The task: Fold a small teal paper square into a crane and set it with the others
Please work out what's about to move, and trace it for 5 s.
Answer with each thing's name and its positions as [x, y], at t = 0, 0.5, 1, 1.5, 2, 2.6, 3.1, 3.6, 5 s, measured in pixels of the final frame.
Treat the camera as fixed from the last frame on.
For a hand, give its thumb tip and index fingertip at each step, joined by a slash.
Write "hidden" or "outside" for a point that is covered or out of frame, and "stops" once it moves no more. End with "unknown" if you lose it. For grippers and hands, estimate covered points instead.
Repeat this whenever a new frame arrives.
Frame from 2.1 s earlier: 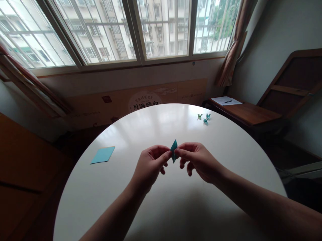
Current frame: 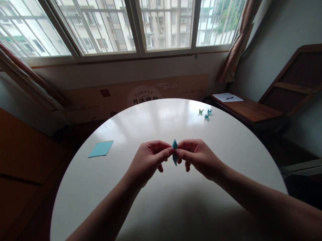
partly folded teal paper crane: [175, 152] [177, 147] [176, 145] [173, 146] [172, 153] [173, 145] [176, 144] [174, 143] [170, 146]
left hand: [176, 151]/[174, 152] [175, 148]/[174, 152] [176, 150]/[175, 154] [173, 149]/[172, 155] [173, 149]/[172, 152] [173, 149]/[172, 149] [170, 150]/[172, 149] [171, 148]/[170, 146] [173, 148]/[169, 151]
right hand: [173, 153]/[172, 157] [175, 148]/[174, 151] [175, 150]/[173, 148] [172, 150]/[170, 150] [169, 155]/[168, 156] [172, 150]/[169, 149] stops

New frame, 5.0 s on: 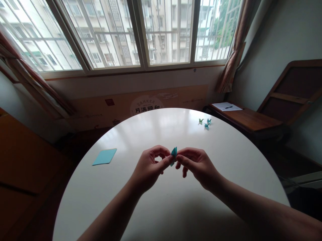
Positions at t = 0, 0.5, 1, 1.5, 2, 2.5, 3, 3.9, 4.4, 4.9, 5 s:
right hand: [176, 159]/[173, 159] [177, 156]/[174, 157] [178, 158]/[175, 149] [176, 159]/[173, 149] [177, 153]/[174, 156] [178, 156]/[175, 148] [178, 160]/[175, 144] [176, 160]/[179, 153] [175, 161]/[175, 158] stops

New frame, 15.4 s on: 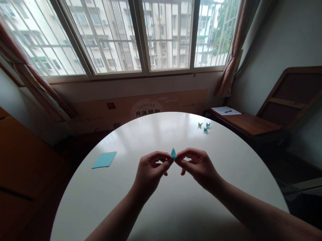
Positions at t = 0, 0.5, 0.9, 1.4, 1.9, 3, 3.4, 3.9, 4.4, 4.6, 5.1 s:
left hand: [175, 162]/[173, 161] [175, 159]/[171, 156] [175, 158]/[176, 160] [176, 159]/[176, 158] [174, 158]/[175, 156] [172, 158]/[165, 163] [172, 157]/[166, 162] [175, 157]/[165, 160] [174, 158]/[171, 157] [173, 157]/[173, 155] [173, 160]/[173, 160]
right hand: [174, 165]/[174, 159] [174, 163]/[172, 160] [173, 163]/[171, 163] [174, 157]/[173, 160] [174, 159]/[171, 158] [174, 165]/[176, 160] [174, 164]/[174, 161] [174, 162]/[177, 150] [175, 159]/[184, 156] [175, 158]/[184, 156] [173, 160]/[182, 160]

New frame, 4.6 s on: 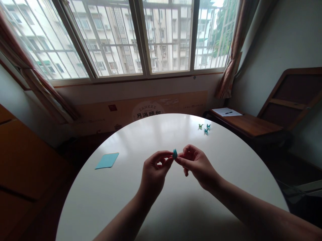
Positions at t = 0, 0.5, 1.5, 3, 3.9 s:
left hand: [174, 158]/[174, 156] [174, 160]/[174, 160] [175, 162]/[177, 166] stops
right hand: [176, 159]/[184, 157] [174, 160]/[183, 160] [177, 162]/[180, 160] [174, 162]/[174, 166] [175, 161]/[170, 156]

